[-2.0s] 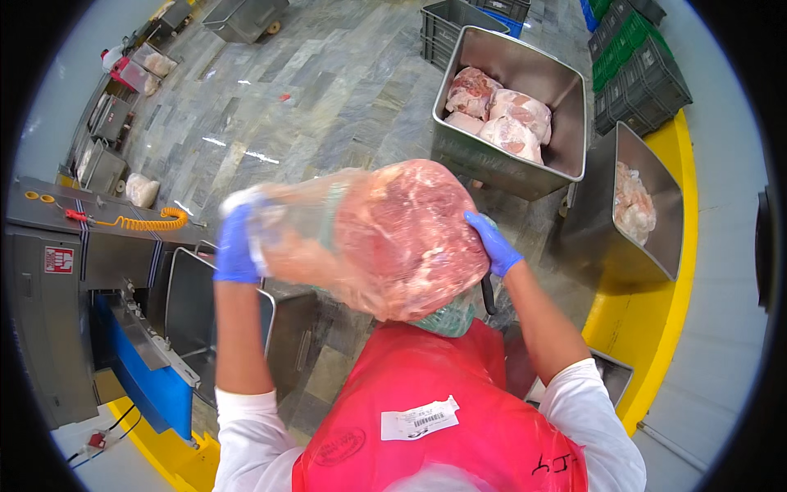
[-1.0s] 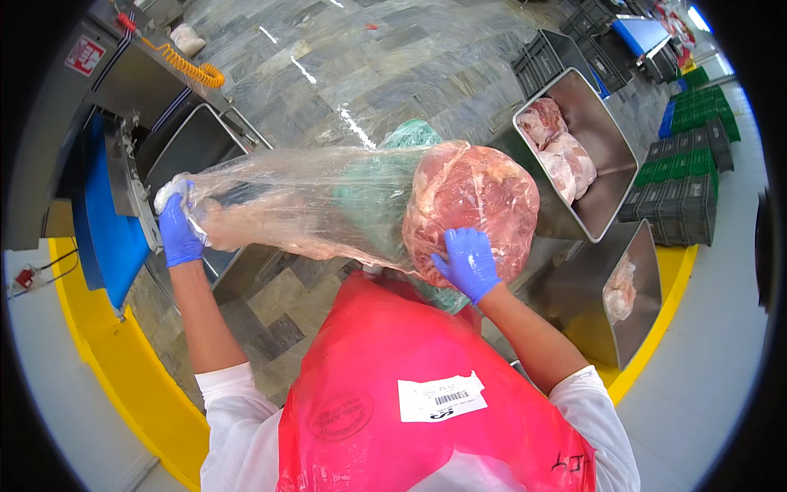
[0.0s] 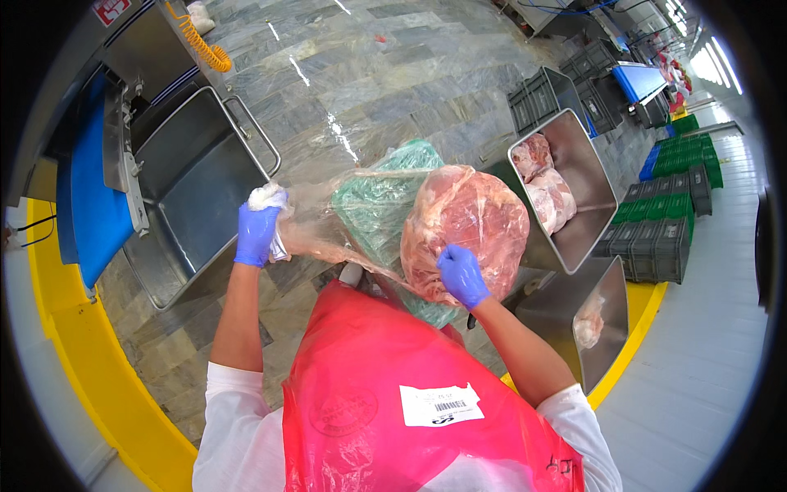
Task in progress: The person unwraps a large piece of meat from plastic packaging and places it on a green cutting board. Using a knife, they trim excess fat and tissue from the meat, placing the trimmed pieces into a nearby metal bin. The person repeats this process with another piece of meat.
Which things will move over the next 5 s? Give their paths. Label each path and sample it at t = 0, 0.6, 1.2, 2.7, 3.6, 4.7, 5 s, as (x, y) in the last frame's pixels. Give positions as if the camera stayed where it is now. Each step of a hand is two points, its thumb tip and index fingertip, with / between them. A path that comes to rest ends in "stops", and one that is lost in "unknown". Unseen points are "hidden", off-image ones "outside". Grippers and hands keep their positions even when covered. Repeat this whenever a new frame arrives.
large piece of raw meat: (466, 232) (466, 230) (463, 238) (471, 249) (447, 255) (371, 204) (436, 218)
clear plastic meat wrapping: (344, 221) (363, 222) (391, 232) (399, 223) (399, 220) (320, 205) (391, 211)
left hand: (280, 194)/(281, 189) (375, 246)/(372, 229) (387, 255)/(387, 251) (403, 217)/(400, 211) (414, 211)/(422, 220) (329, 173)/(342, 176) (409, 210)/(410, 206)
right hand: (446, 257)/(443, 261) (479, 252)/(478, 252) (463, 292)/(463, 283) (532, 219)/(535, 209) (512, 250)/(511, 253) (429, 198)/(412, 198) (496, 230)/(470, 225)

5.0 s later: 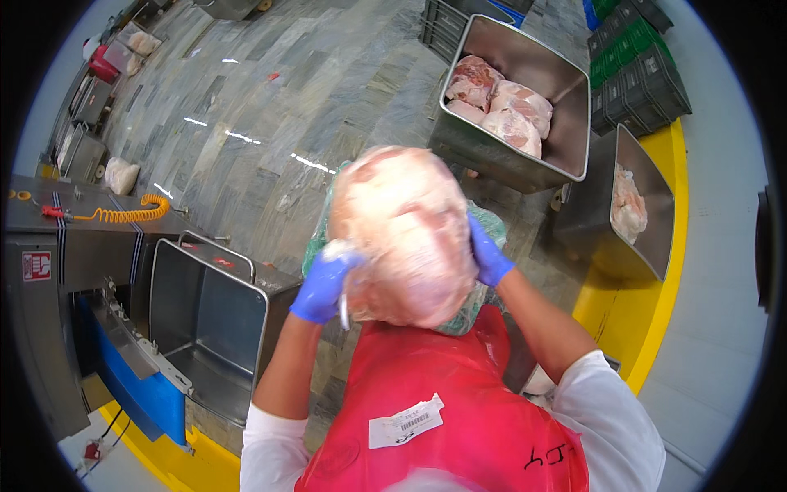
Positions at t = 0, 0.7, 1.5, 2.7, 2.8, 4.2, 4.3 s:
large piece of raw meat: (402, 235) (432, 221) stops
clear plastic meat wrapping: (347, 271) (315, 246) (352, 251) (363, 251) (360, 248) (348, 261) (347, 262)
left hand: (356, 268)/(356, 260) (250, 241)/(253, 233) (329, 262)/(309, 241) (350, 257)/(342, 236) (351, 258)/(342, 236) (381, 283)/(380, 273) (381, 282)/(382, 273)
right hand: (466, 212)/(441, 218) (440, 254)/(456, 203) (518, 214)/(522, 211) (524, 254)/(527, 247) (517, 249)/(521, 236) (481, 159)/(466, 162) (480, 159)/(465, 161)

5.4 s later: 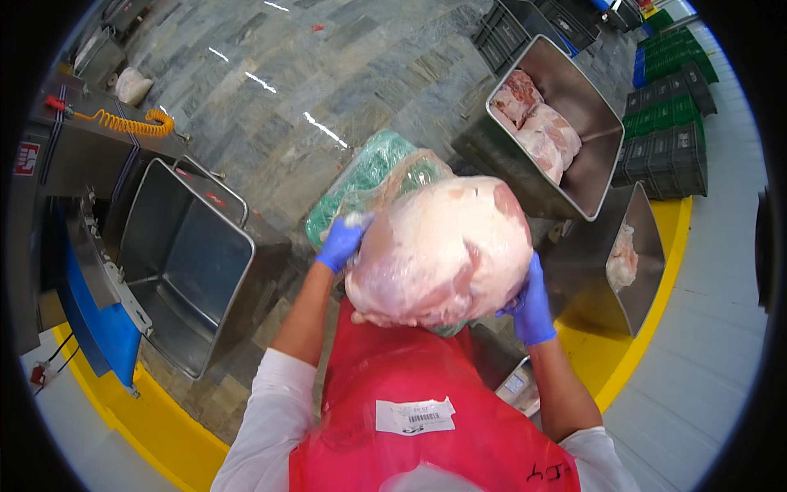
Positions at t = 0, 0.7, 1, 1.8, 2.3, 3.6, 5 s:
large piece of raw meat: (440, 252) (401, 188) (391, 184) (399, 196) (402, 199) (402, 204) (391, 201)
clear plastic meat wrapping: (393, 184) (406, 268) (411, 266) (403, 292) (377, 330) (458, 488) (507, 322)
left hand: (370, 218)/(374, 219) (337, 177)/(354, 176) (319, 195)/(333, 189) (333, 243)/(336, 243) (334, 261)/(336, 250) (323, 360)/(320, 358) (467, 255)/(464, 237)
right hand: (532, 258)/(504, 258) (446, 190)/(465, 136) (368, 125)/(376, 101) (413, 135)/(423, 119) (427, 135)/(432, 122) (345, 264)/(334, 236) (493, 291)/(492, 277)

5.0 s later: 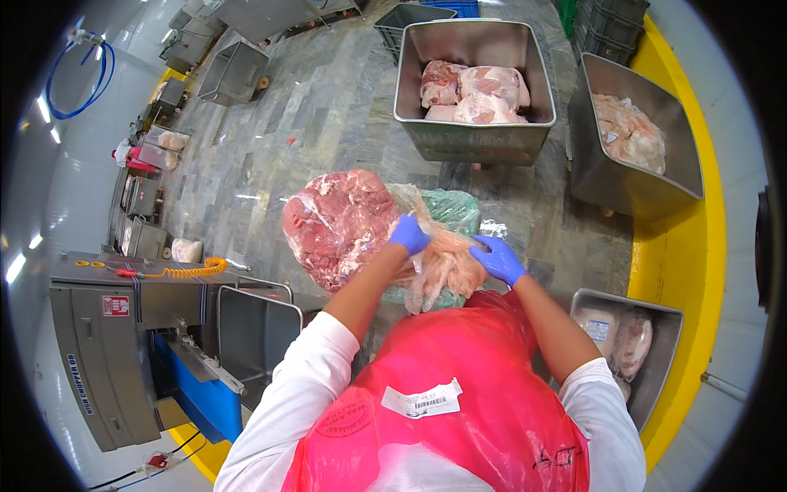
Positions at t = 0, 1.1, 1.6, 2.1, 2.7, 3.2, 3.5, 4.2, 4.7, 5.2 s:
large piece of raw meat: (341, 228) (374, 249) (381, 264) (455, 112) (445, 63) stops
clear plastic meat wrapping: (440, 261) (369, 202) (369, 202) (369, 202) (409, 241) (417, 243) (413, 241) (417, 254) (430, 249) (586, 172)
left hand: (428, 232)/(420, 221) (308, 214)/(326, 211) (315, 226)/(330, 224) (319, 54)/(345, 48) (375, 232)/(351, 215) (368, 219)/(359, 211) (388, 231)/(389, 227) (375, 252)/(385, 256) (414, 241)/(434, 240) (440, 154)/(475, 151)
right hand: (472, 248)/(471, 237) (416, 236)/(404, 236) (409, 242)/(412, 237) (484, 98)/(450, 90) (433, 274)/(462, 231) (443, 262)/(456, 248) (424, 259)/(434, 250) (402, 259)/(407, 255) (422, 270)/(443, 249) (610, 186)/(603, 154)

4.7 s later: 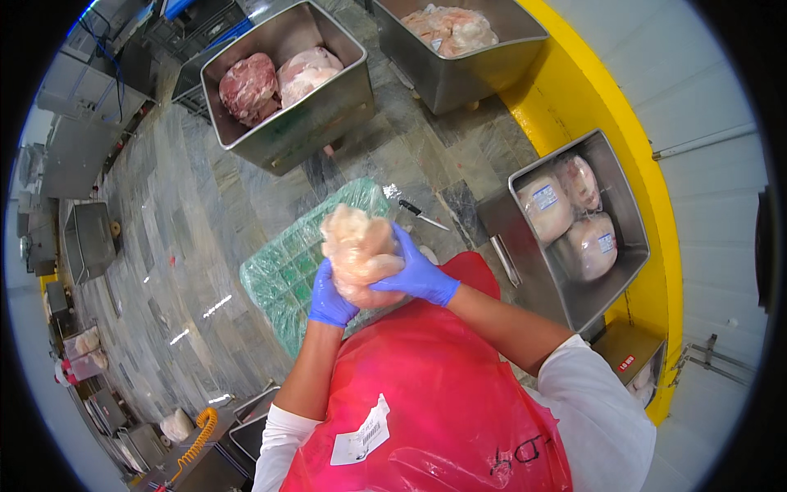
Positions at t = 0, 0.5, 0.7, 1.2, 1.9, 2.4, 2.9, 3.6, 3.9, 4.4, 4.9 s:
clear plastic meat wrapping: (362, 253) (440, 81) outside (445, 28) stops
green crate covered in plastic film: (317, 268) (317, 268) (317, 268) (333, 279) (339, 272) (315, 246) (307, 246) (330, 274) (334, 266) (348, 243) (348, 243)
left hand: (346, 258)/(361, 242) (320, 148)/(346, 125) (295, 218)/(295, 205) (307, 318)/(285, 329) (291, 338)/(286, 341) (186, 254)/(199, 262) (207, 260)/(217, 264) (294, 335)/(277, 340) (315, 283)/(283, 274) (357, 231)/(328, 212) (357, 232)/(326, 216)
right hand: (376, 276)/(376, 243) (490, 67)/(461, 46) outside (471, 151)/(475, 155) (416, 261)/(425, 256) (362, 118)/(359, 130) (375, 143)/(376, 150) (407, 256)/(416, 255) (413, 257)/(418, 252) (454, 253)/(457, 256) (443, 225)/(446, 227)

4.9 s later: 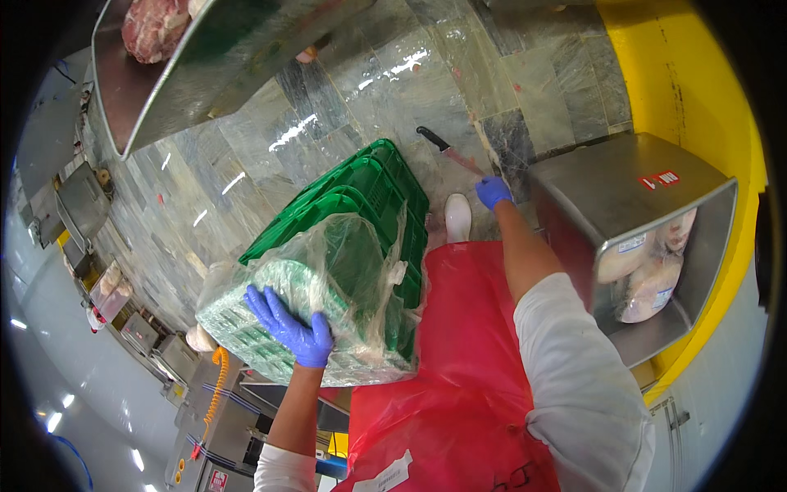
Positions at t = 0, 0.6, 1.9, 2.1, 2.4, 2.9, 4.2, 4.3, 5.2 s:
black-handled knife: (448, 150) (448, 150) (454, 160) (488, 146) (510, 193) (368, 280) (370, 275) (385, 273) (441, 296)
left hand: (316, 307)/(266, 284) (321, 329)/(253, 312) (335, 306)/(278, 281) (345, 254)/(284, 233) (334, 251)/(269, 229) (324, 386)/(306, 379) (331, 382)/(320, 372) (327, 375)/(314, 364) (355, 366)/(362, 356)
right hand: (476, 185)/(481, 184) (491, 170)/(492, 167) (449, 161)/(449, 151) (480, 150)/(480, 140) (515, 209)/(513, 191) (420, 298)/(372, 302) (413, 298)/(420, 271) (419, 296)/(425, 269) (475, 349)/(512, 327)

